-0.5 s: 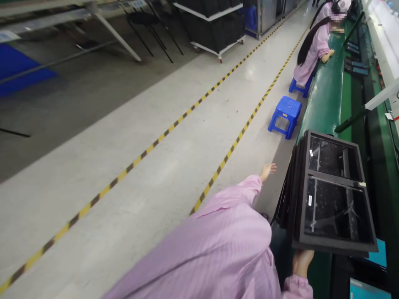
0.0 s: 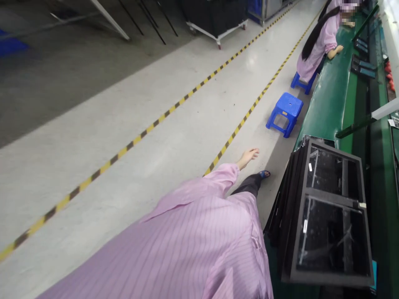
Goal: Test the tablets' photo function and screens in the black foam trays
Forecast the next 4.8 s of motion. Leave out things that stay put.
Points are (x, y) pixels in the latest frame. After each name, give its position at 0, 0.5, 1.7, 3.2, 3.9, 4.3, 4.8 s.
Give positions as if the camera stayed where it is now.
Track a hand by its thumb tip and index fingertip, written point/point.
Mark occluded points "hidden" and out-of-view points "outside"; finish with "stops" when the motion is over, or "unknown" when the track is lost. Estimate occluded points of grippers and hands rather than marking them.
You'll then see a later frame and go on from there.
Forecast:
film-wrapped tablet with blue wallpaper: hidden (316, 149) (320, 151) (312, 129) stops
left hand: (264, 150)/(264, 150) (302, 143)/(305, 142) (299, 157)/(299, 158) (297, 157)/(296, 159) (297, 157)/(297, 159) (294, 159)/(293, 159) (294, 131)/(293, 133)

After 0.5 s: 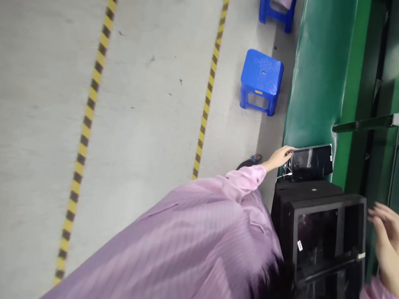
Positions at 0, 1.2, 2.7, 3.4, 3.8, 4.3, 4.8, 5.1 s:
film-wrapped tablet with blue wallpaper: (310, 162) (315, 164) (304, 129) (305, 131) (305, 131) (305, 133) (304, 112) (350, 159)
left hand: (292, 154)/(296, 151) (290, 177)/(289, 177) (288, 176)/(286, 179) (288, 175)/(287, 177) (284, 177)/(283, 179) (279, 135)/(279, 134) (273, 107)/(274, 110) (289, 128)/(297, 120)
right hand: (374, 223)/(371, 213) (302, 157)/(305, 154) (298, 115)/(306, 120) unknown

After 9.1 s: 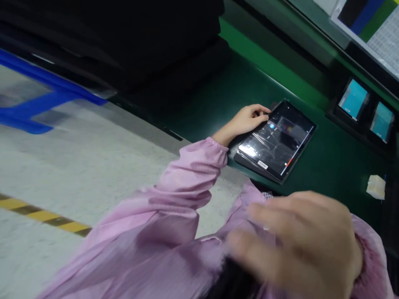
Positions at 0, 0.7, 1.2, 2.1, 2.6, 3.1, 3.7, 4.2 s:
film-wrapped tablet with blue wallpaper: (276, 140) (286, 118) (304, 104) (335, 82) stops
black foam tray with two tablets: (367, 114) (367, 114) (367, 114) (378, 125) (333, 124) (304, 151) stops
left hand: (268, 118)/(270, 115) (260, 154)/(255, 120) (269, 132)/(262, 98) (346, 116)/(341, 113) unknown
right hand: (254, 249)/(229, 242) (287, 186)/(292, 161) (343, 160)/(343, 152) (353, 161)/(351, 158) (372, 168)/(356, 163) (347, 195)/(346, 194) (342, 161)/(336, 158) (326, 170)/(321, 166)

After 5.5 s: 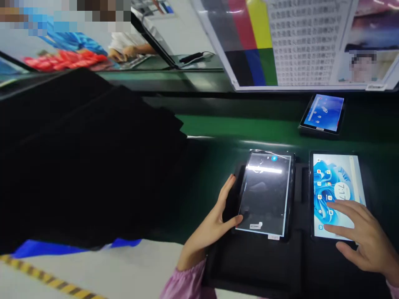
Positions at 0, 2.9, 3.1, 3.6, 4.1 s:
left hand: (242, 211)/(232, 176) (248, 203)/(241, 174) (247, 207)/(238, 174) (249, 210)/(239, 174) (255, 212)/(240, 171)
right hand: (335, 239)/(324, 229) (343, 224)/(330, 214) (346, 219)/(335, 211) (346, 216)/(339, 207) (346, 215)/(339, 205)

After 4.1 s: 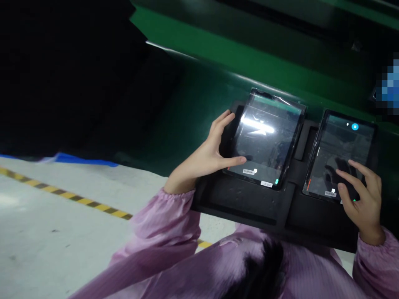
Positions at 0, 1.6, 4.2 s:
black foam tray with two tablets: (293, 170) (293, 170) (311, 88)
left hand: (248, 160)/(235, 112) (245, 115)/(240, 95) (288, 112)/(282, 108)
right hand: (339, 182)/(337, 173) (357, 162)/(355, 140) (365, 169)/(368, 159)

